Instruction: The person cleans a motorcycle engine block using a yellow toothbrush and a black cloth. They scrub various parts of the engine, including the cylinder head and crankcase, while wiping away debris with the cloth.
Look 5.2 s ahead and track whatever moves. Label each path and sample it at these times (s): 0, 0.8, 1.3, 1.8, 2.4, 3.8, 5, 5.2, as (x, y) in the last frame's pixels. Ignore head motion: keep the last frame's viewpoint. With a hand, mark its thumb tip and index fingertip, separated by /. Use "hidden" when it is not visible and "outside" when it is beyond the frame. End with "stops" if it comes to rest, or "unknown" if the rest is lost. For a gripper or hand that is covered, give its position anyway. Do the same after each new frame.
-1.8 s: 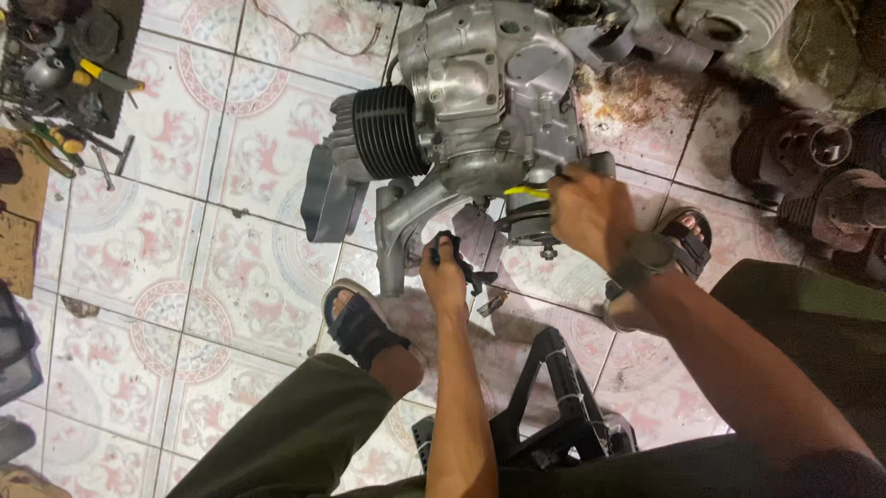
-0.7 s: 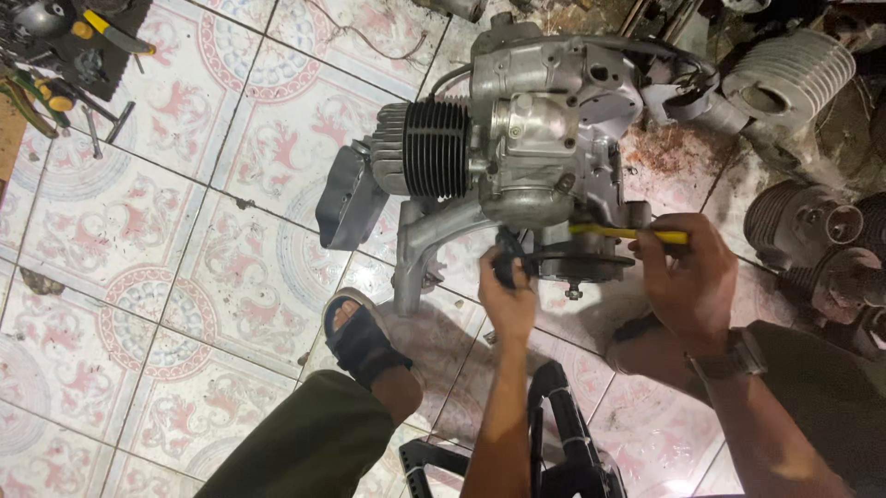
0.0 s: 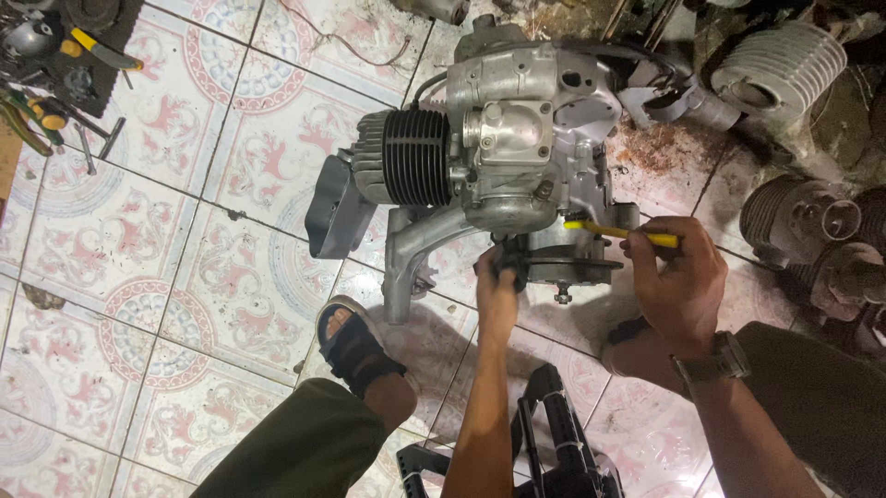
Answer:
yellow toothbrush: (619, 232) (615, 238) (598, 240) (613, 237) (627, 235) (600, 240) (644, 242) (644, 240)
left hand: (509, 268)/(506, 250) (526, 250)/(534, 245) (512, 244)/(522, 265) (516, 254)/(520, 259) (510, 253)/(515, 247) (509, 251)/(512, 240) (502, 264)/(511, 263) (512, 254)/(520, 261)
right hand: (637, 233)/(647, 231) (634, 235)/(644, 231) (617, 234)/(628, 233) (637, 234)/(645, 232) (651, 235)/(660, 231) (637, 239)/(645, 237) (683, 242)/(687, 235) (682, 242)/(686, 233)

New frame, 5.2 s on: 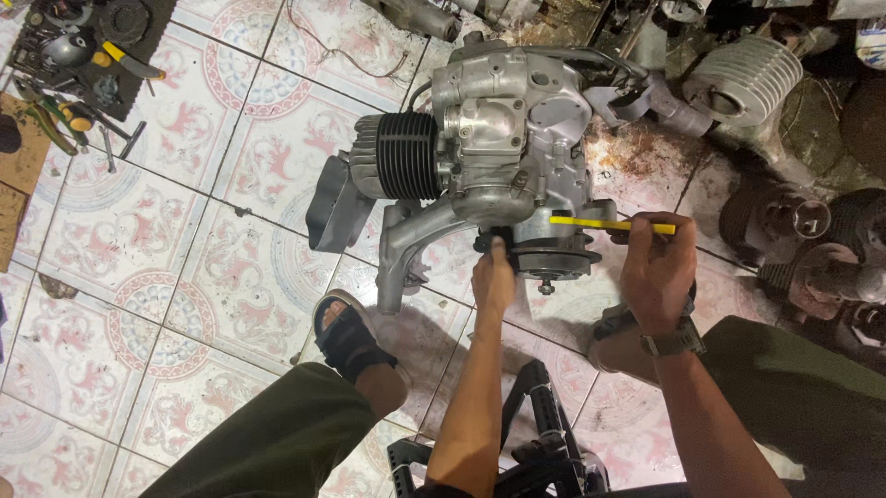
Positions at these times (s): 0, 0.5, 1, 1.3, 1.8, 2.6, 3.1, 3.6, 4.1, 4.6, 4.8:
yellow toothbrush: (612, 224) (607, 223) (613, 219) (625, 215) (645, 223) (646, 211) (651, 211) (649, 211) (638, 211) (636, 210) (630, 214)
black cloth: (493, 241) (503, 233) (503, 232) (497, 236) (503, 247) (501, 238) (498, 239) (488, 263) (459, 269) (463, 266) (487, 245)
left hand: (498, 248)/(507, 256) (507, 232)/(513, 249) (505, 234)/(513, 253) (502, 240)/(504, 243) (511, 235)/(509, 253) (509, 234)/(506, 248) (507, 231)/(502, 237) (462, 257)/(460, 262) (436, 258)/(449, 263) (455, 252)/(454, 251) (497, 242)/(497, 249)
right hand: (645, 224)/(649, 217) (636, 217)/(641, 214) (642, 217)/(644, 216) (659, 213)/(664, 211) (684, 211)/(685, 211) (684, 207)/(682, 206) (690, 207)/(690, 207) (689, 205)/(690, 205) (683, 209)/(683, 205) (675, 207)/(679, 208) (669, 211)/(672, 212)

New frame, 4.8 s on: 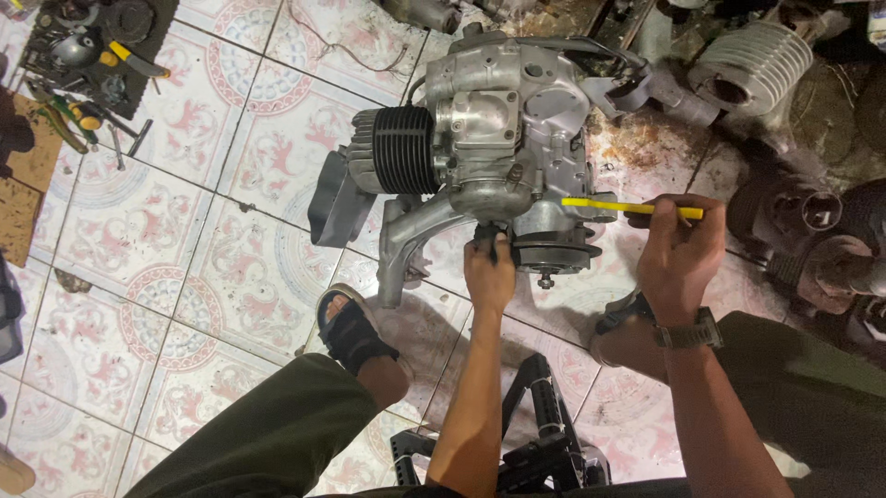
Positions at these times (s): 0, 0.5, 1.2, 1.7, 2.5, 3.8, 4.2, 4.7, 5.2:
yellow toothbrush: (631, 208) (628, 203) (624, 204) (632, 203) (638, 200) (654, 208) (664, 189) (586, 189) (570, 191)
black cloth: (489, 238) (503, 227) (507, 223) (502, 222) (495, 227) (500, 229) (491, 243) (439, 320) (458, 331)
left hand: (498, 236)/(499, 242) (508, 239)/(512, 248) (514, 224)/(519, 243) (504, 236)/(505, 245) (501, 239)/(498, 246) (509, 223)/(510, 230) (475, 238)/(480, 237) (447, 265)/(443, 263) (477, 332)/(459, 312)
right hand: (671, 204)/(674, 205) (662, 202)/(665, 206) (665, 201)/(665, 201) (667, 202)/(669, 201) (679, 190)/(677, 190) (700, 199)/(704, 198) (717, 186)/(744, 199) (652, 204)/(650, 210) (620, 222)/(614, 210)

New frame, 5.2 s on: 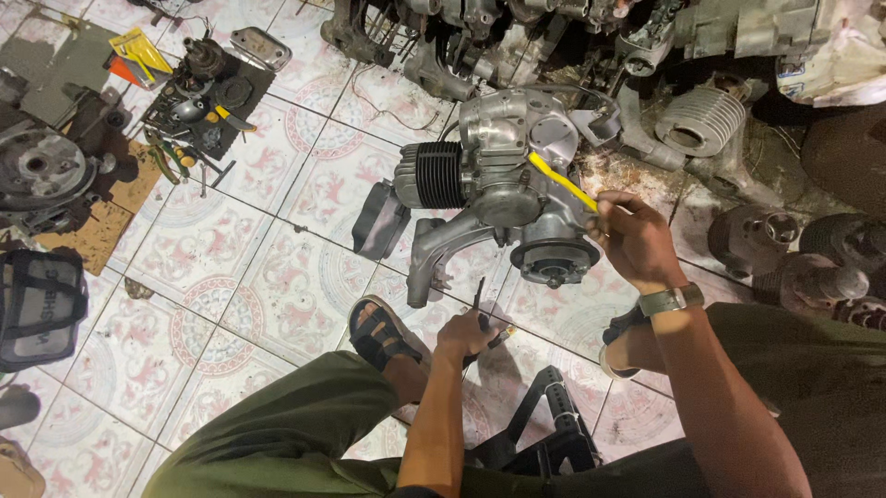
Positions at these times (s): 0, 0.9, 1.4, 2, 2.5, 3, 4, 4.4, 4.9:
yellow toothbrush: (568, 185) (588, 146) (628, 151) (574, 176) (541, 220) (542, 232) stops
small yellow paste tube: (501, 336) (501, 336) (501, 336) (501, 330) (472, 248) (486, 233) (486, 226) (481, 220) (478, 215)
left hand: (495, 333)/(479, 321) (506, 194)/(498, 176) (496, 310)/(501, 296) (505, 333)/(497, 327) (480, 247)/(482, 248) (490, 233)/(492, 235) (487, 226)/(490, 230) (485, 220)/(487, 225) (480, 216)/(481, 222)
right hand: (606, 205)/(601, 199) (623, 160)/(615, 160) (636, 164)/(632, 162) (595, 200)/(588, 197) (570, 235)/(552, 231) (570, 248)/(548, 244) stops

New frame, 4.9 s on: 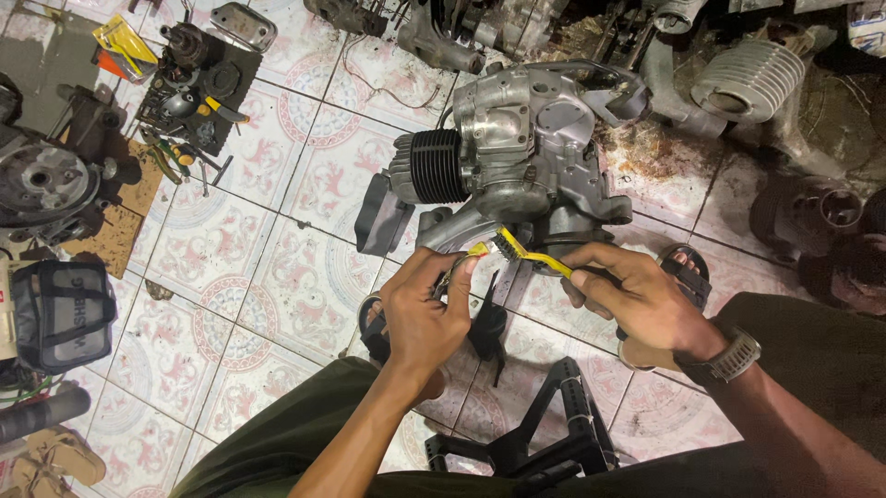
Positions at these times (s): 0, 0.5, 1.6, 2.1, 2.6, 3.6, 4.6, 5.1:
yellow toothbrush: (545, 259) (565, 253) (548, 142) (528, 155) (536, 159) (538, 159) (536, 168) (535, 160)
small yellow paste tube: (465, 257) (478, 269) (521, 332) stops
left hand: (468, 257)/(471, 262) (489, 266)/(492, 269) (431, 133)/(419, 126) (444, 145)/(429, 136) stops
right hand: (580, 276)/(554, 274) (595, 262)/(573, 262) (569, 141)/(565, 133) (551, 150)/(558, 154) (552, 157)/(558, 164) (553, 164)/(555, 170) (555, 165)/(554, 155) (550, 159)/(555, 170)

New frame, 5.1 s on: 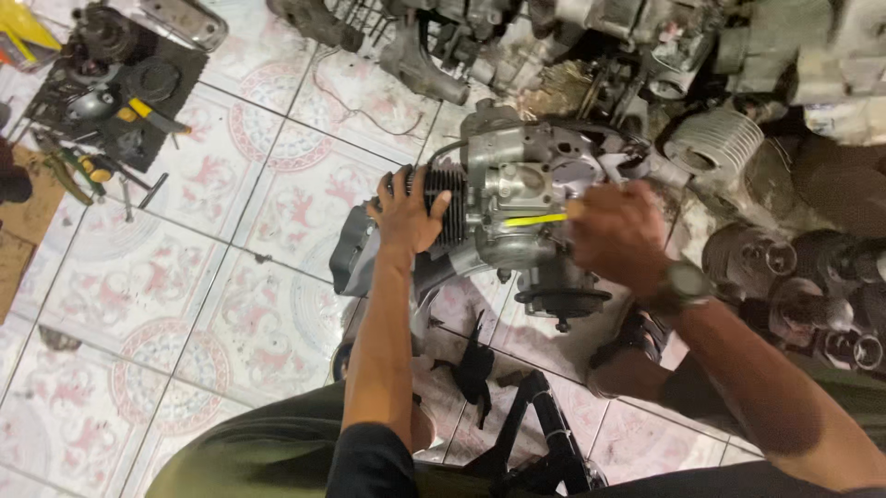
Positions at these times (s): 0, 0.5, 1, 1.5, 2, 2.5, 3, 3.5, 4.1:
yellow toothbrush: (551, 217) (546, 222) (546, 214) (547, 216) (551, 216) (550, 214) (555, 215) (556, 213) (569, 210)
right hand: (567, 218)/(572, 229) (558, 217)/(560, 231) (563, 223)/(559, 225) (564, 222)/(561, 224) (570, 214)/(564, 218) (573, 215)/(574, 219) (580, 212)/(581, 219) (576, 206)/(586, 210) (576, 208)/(594, 207)

